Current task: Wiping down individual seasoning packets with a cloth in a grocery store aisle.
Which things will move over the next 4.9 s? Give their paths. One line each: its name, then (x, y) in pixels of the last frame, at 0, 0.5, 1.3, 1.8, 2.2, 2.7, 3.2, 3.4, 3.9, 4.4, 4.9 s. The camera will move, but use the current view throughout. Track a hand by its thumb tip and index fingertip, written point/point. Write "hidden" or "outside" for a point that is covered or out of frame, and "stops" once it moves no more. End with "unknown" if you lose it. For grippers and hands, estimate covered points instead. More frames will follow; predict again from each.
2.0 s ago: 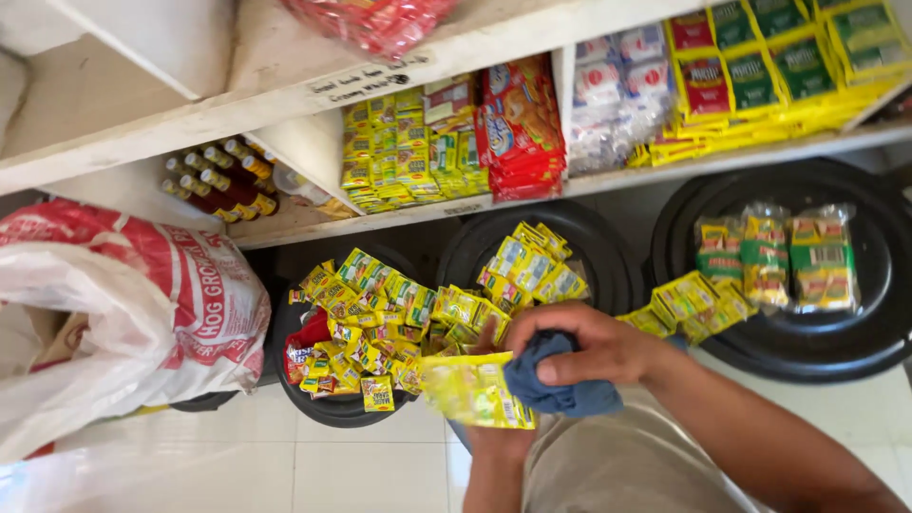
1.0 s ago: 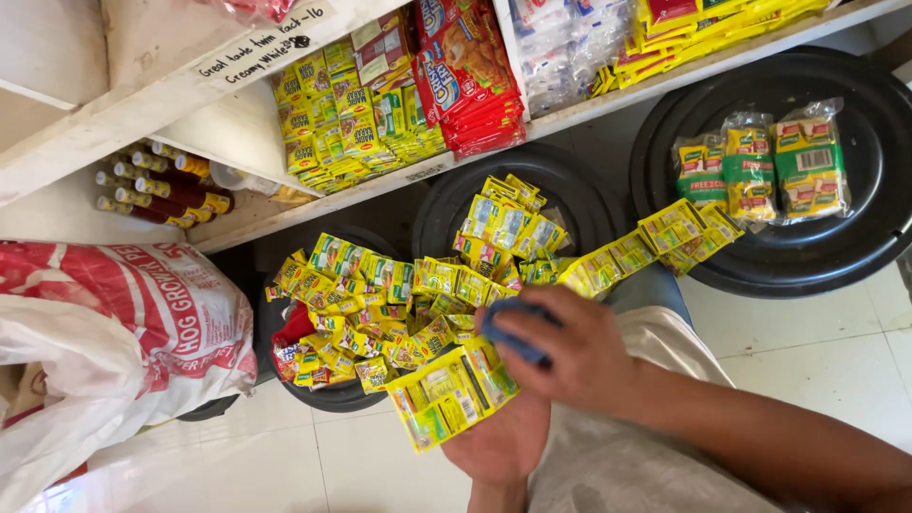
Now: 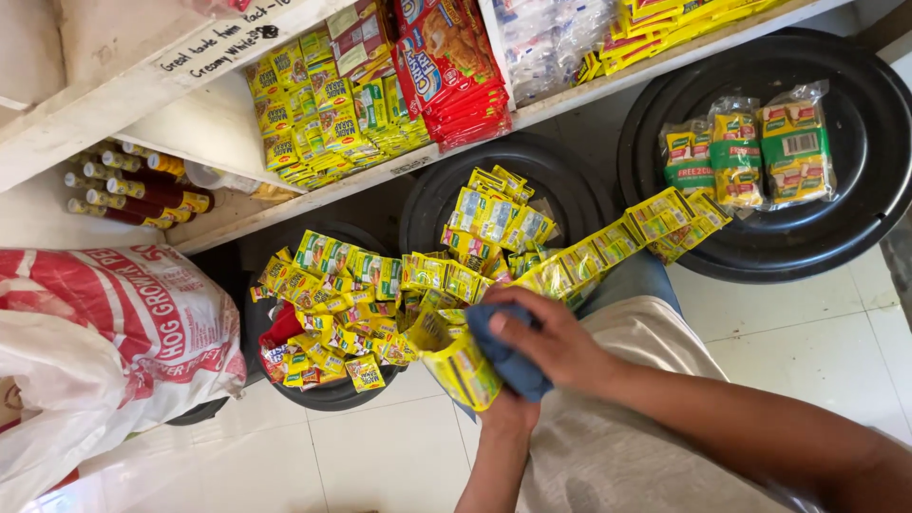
blue cloth: (507, 349) (484, 364) (559, 322) (559, 326) (516, 358) (543, 298) (526, 366) (563, 285) (572, 322) (518, 344) (528, 295)
long strip of yellow seasoning packets: (463, 366) (444, 383) (463, 367) (519, 330) (481, 304) (491, 312) (483, 303) (475, 312) (496, 301) (484, 292) (488, 310)
left hand: (493, 376)/(499, 334) (426, 382)/(475, 318) (407, 355)/(472, 296) (535, 394)/(536, 325) (462, 340)/(494, 278) (451, 337)/(485, 288) (419, 324)/(464, 262) (409, 325)/(453, 267) (442, 319)/(502, 282) (444, 366)/(494, 302) (429, 396)/(504, 310)
right hand: (495, 325)/(482, 309) (478, 382)/(470, 355) (543, 320)/(528, 296) (541, 300)/(535, 280) (501, 382)/(495, 346) (533, 308)/(525, 278) (513, 380)/(504, 363) (552, 296)/(548, 265) (559, 301)/(554, 281) (500, 362)/(499, 330) (509, 304)/(509, 281)

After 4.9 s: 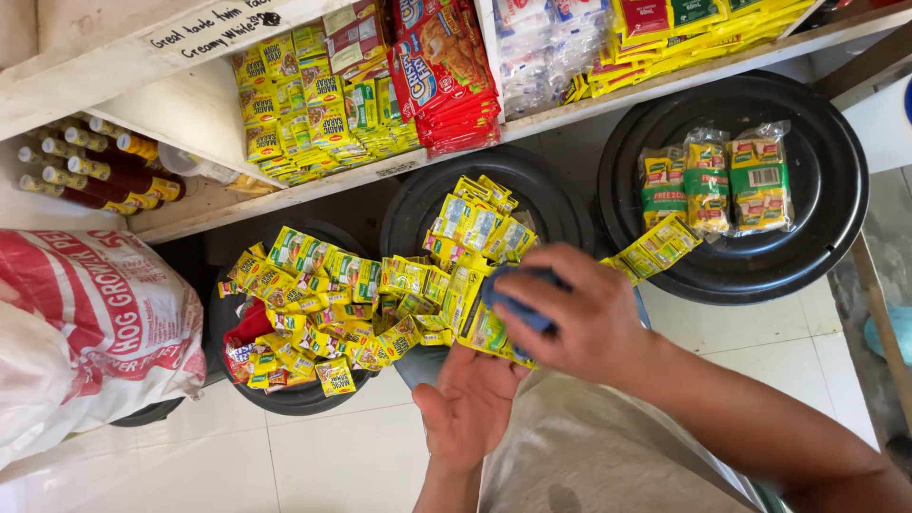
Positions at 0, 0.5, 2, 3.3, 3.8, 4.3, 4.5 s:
blue cloth: (523, 298) (512, 355) (528, 309) (562, 350) (543, 321) (507, 302) (490, 355)
long strip of yellow seasoning packets: (482, 311) (479, 303) (480, 310) (457, 309) (438, 307) (439, 304) (440, 300)
left hand: (418, 394)/(497, 312) (371, 381)/(458, 312) (486, 396)/(505, 314) (345, 358)/(422, 288) (460, 345)/(451, 306) (421, 339)/(441, 309) (416, 339)/(433, 313)
right hand: (503, 305)/(505, 282) (499, 369)/(492, 348) (515, 313)/(513, 289) (543, 349)/(536, 332) (528, 318)/(524, 293) (495, 302)/(490, 277) (477, 360)/(470, 340)

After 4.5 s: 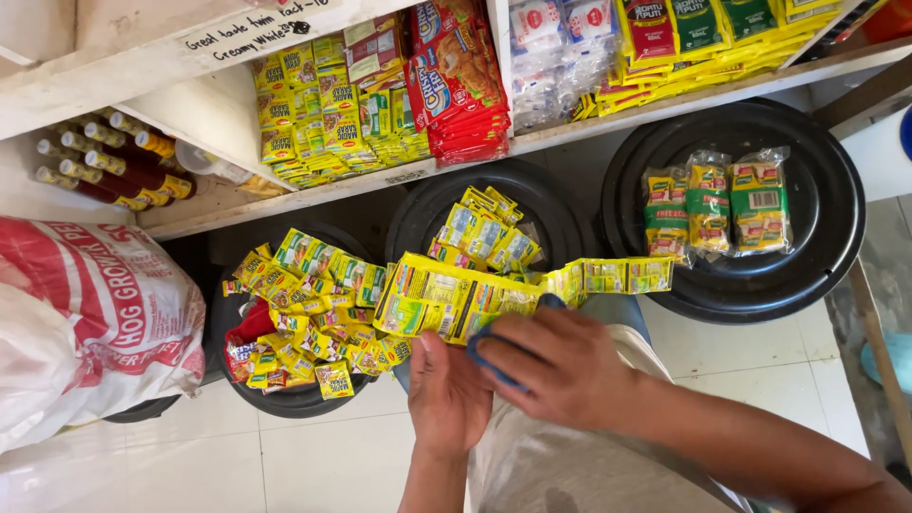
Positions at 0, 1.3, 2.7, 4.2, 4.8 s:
blue cloth: (502, 358) (561, 341) (539, 322) (553, 348) (517, 314)
long strip of yellow seasoning packets: (453, 304) (490, 305) (447, 297) (456, 304) (449, 309)
left hand: (427, 341)/(445, 315) (454, 375)/(496, 307) (425, 331)/(430, 298) (471, 357)/(443, 306) (432, 340)/(436, 311)
right hand: (488, 363)/(484, 342) (545, 326)/(538, 311) (524, 321)/(527, 298) (530, 337)/(522, 324) (505, 308)/(502, 287)

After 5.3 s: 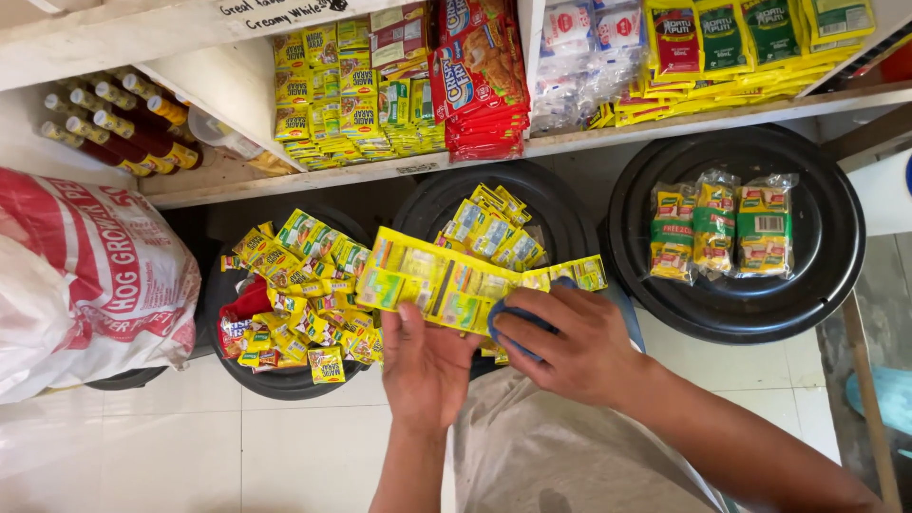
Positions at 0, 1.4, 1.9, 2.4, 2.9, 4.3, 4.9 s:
blue cloth: (519, 325) (559, 337) (566, 314) (527, 310) (509, 340) (577, 280) (563, 343)
long strip of yellow seasoning packets: (439, 284) (474, 298) (465, 295) (458, 292) (453, 290) (460, 303) (491, 308)
left hand: (406, 311)/(408, 276) (399, 308)/(461, 295) (456, 325)/(450, 290) (447, 324)/(452, 297) (432, 318)/(434, 290) (411, 327)/(416, 291) (462, 333)/(488, 302)
right hand: (509, 331)/(499, 318) (543, 318)/(539, 299) (549, 307)/(563, 270) (512, 304)/(512, 280) (497, 347)/(493, 326) (565, 268)/(564, 242) (542, 324)/(531, 301)

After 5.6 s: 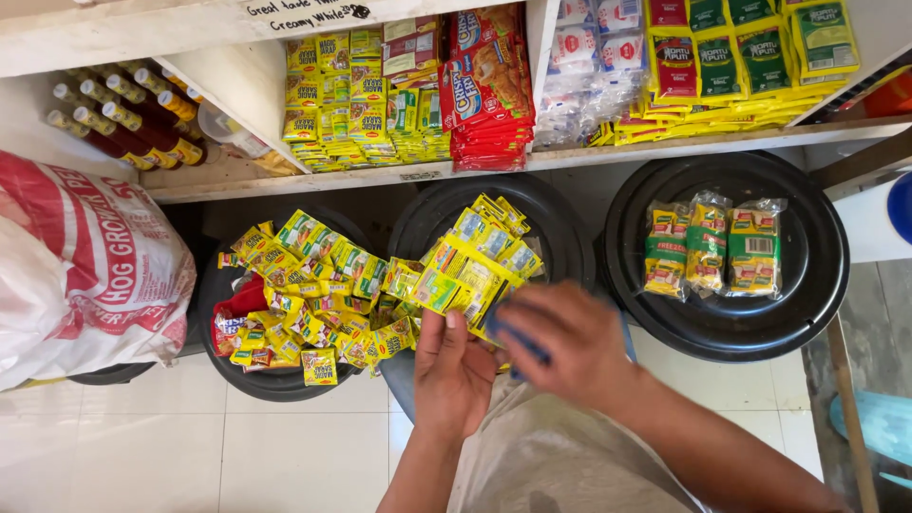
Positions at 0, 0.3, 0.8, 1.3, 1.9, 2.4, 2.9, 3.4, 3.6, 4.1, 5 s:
blue cloth: (516, 336) (507, 346) (537, 332) (536, 319) (613, 332) (559, 359) (500, 352) (509, 340) (510, 325) (512, 327) (583, 329)
long strip of yellow seasoning packets: (466, 286) (466, 285) (457, 288) (463, 297) (466, 307) (476, 309) (467, 289) (456, 291) (454, 289) (463, 284) (456, 296)
left hand: (453, 320)/(457, 286) (444, 315)/(451, 284) (424, 313)/(428, 290) (435, 322)/(439, 293) (418, 315)/(435, 283) (458, 334)/(479, 317) (447, 319)/(470, 304) (452, 323)/(471, 302) (449, 319)/(470, 299) (459, 314)/(480, 300) (398, 295)/(432, 265)
right hand: (503, 333)/(504, 311) (498, 353)/(491, 334) (525, 335)/(525, 310) (525, 317)/(524, 290) (599, 325)/(586, 316) (537, 346)/(530, 331) (483, 360)/(482, 335) (494, 328)/(491, 308) (495, 321)/(494, 299) (500, 317)/(497, 299) (566, 324)/(545, 257)

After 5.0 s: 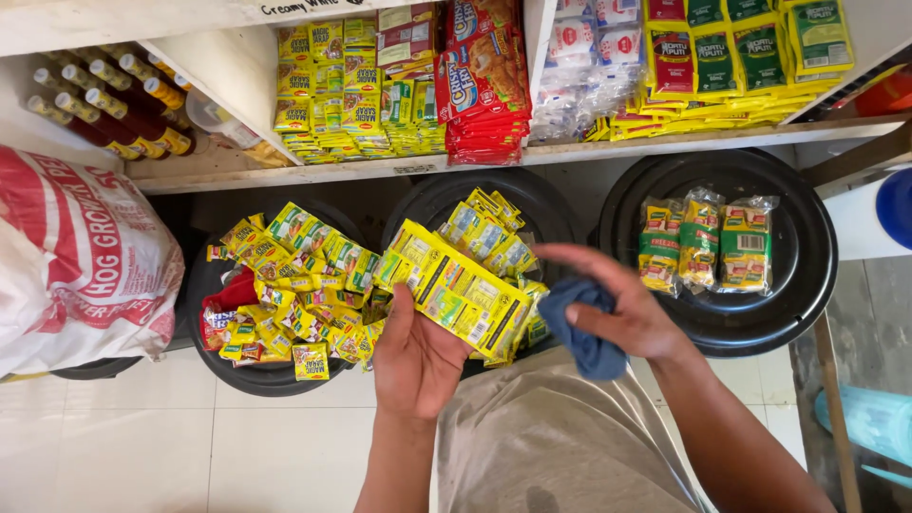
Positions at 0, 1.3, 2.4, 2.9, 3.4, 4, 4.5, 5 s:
blue cloth: (581, 325) (521, 315) (554, 304) (566, 346) (563, 337) (548, 309) (575, 312) (542, 321)
long strip of yellow seasoning packets: (453, 291) (460, 289) (476, 298) (478, 295) (494, 294) (492, 287) (463, 282) (467, 285)
left hand: (394, 289)/(428, 259) (458, 317)/(485, 307) (425, 310)/(460, 277) (453, 320)/(474, 289) (483, 316)/(504, 311) (475, 315)/(493, 316) (418, 306)/(443, 276) (470, 303)/(471, 253)
right hand: (564, 319)/(544, 252) (506, 313)/(506, 288) (544, 293)/(543, 269) (551, 335)/(540, 303) (547, 326)/(546, 284) (535, 291)/(535, 270) (561, 296)/(564, 277) (524, 323)/(531, 296)

